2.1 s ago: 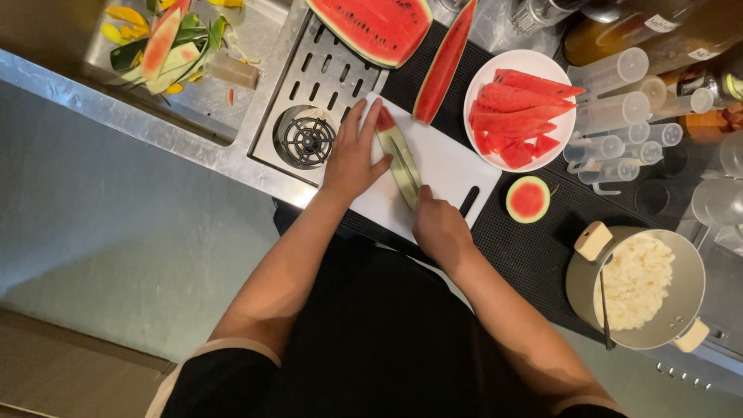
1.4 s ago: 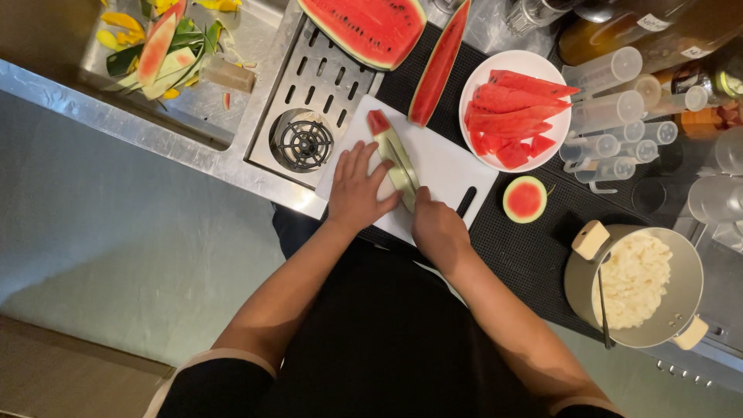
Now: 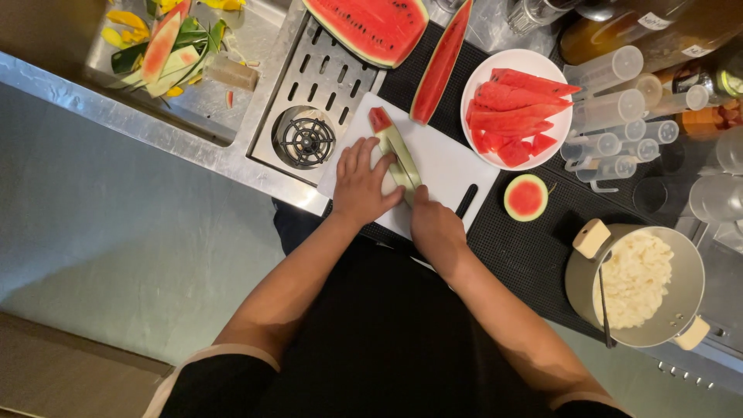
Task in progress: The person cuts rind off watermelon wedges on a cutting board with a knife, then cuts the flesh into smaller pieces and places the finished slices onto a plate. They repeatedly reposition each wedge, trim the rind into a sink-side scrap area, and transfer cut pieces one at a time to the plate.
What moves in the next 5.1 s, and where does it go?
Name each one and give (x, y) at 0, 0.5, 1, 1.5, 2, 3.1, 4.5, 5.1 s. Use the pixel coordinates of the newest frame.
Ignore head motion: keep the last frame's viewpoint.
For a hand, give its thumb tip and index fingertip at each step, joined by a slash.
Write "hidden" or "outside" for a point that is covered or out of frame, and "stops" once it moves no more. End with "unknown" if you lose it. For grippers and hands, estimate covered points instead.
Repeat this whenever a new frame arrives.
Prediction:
kitchen knife: (406, 174) (405, 173) (407, 176) (407, 176) (434, 174) (467, 198) (396, 183) (413, 179)
long watermelon rind strip with red tip: (396, 156) (395, 155) (396, 156) (396, 156) (399, 162) (381, 188) (378, 150) (347, 166)
left hand: (402, 188)/(392, 154) (402, 189)/(391, 154) (402, 189)/(390, 153) (402, 188)/(390, 153) (399, 177)/(386, 153) (372, 238)/(372, 230) (385, 183)/(365, 149) (360, 179)/(349, 144)
right hand: (422, 212)/(423, 199) (422, 214)/(424, 199) (421, 214)/(424, 200) (420, 212)/(423, 199) (441, 202)/(447, 196) (468, 226)/(473, 217) (415, 218)/(411, 196) (431, 216)/(430, 205)

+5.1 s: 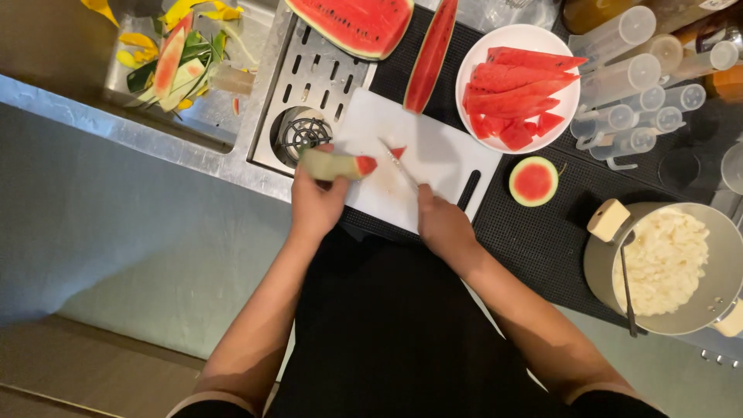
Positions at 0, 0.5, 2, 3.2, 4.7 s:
kitchen knife: (406, 173) (474, 189) (396, 136) (389, 140) (390, 140)
long watermelon rind strip with red tip: (333, 165) (398, 164) (389, 134) stops
small red watermelon chunk: (397, 152) (472, 174) (464, 167) stops
left hand: (348, 177)/(334, 144) (402, 174)/(404, 169) (388, 151)/(369, 105) (366, 96)/(362, 93) (366, 95)/(361, 92)
right hand: (427, 209)/(426, 198) (478, 219)/(483, 215) (406, 172)/(414, 160) (408, 180)/(411, 153) (412, 180)/(414, 154)

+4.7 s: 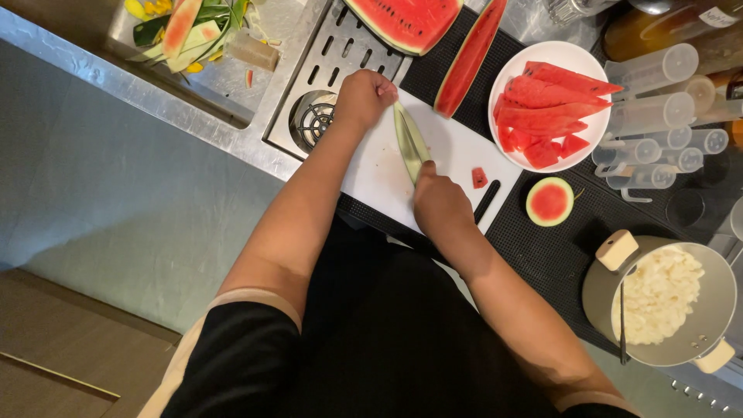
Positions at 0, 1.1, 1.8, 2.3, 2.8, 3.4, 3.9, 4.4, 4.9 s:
kitchen knife: (414, 149) (418, 156) (423, 162) (422, 166) (424, 173) (433, 194) (433, 180) (437, 185) (442, 193)
long watermelon rind strip with red tip: (411, 146) (415, 151) (419, 158) (418, 161) (420, 162) (424, 166) (422, 159) stops
left hand: (395, 96)/(390, 92) (409, 167)/(397, 115) (413, 181)/(405, 121) (412, 178)/(404, 118) (412, 176)/(403, 115) (413, 175)/(403, 114) (416, 172)/(416, 124) (428, 198)/(416, 128) (427, 199)/(416, 130)
right hand: (430, 193)/(435, 167) (424, 184)/(427, 179) (429, 199)/(434, 185) (426, 203)/(434, 193) (435, 213)/(439, 202) (443, 232)/(447, 222) (446, 220)/(448, 208) (450, 223)/(454, 213) (458, 237)/(461, 219)

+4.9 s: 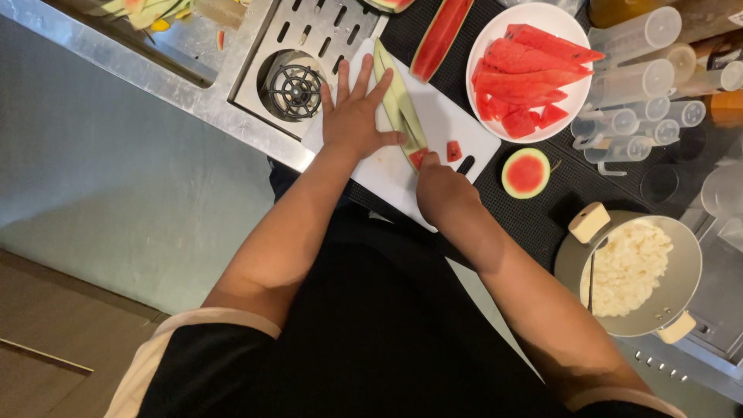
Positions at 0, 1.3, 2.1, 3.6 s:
kitchen knife: (416, 140) (423, 158) (432, 183) (479, 202)
left hand: (401, 150)/(389, 74) (401, 146)/(387, 70) (400, 143)/(390, 66) (413, 124)/(393, 91)
right hand: (432, 186)/(436, 170) (443, 203)/(444, 190) (440, 219)/(443, 200) (476, 233)/(484, 236)

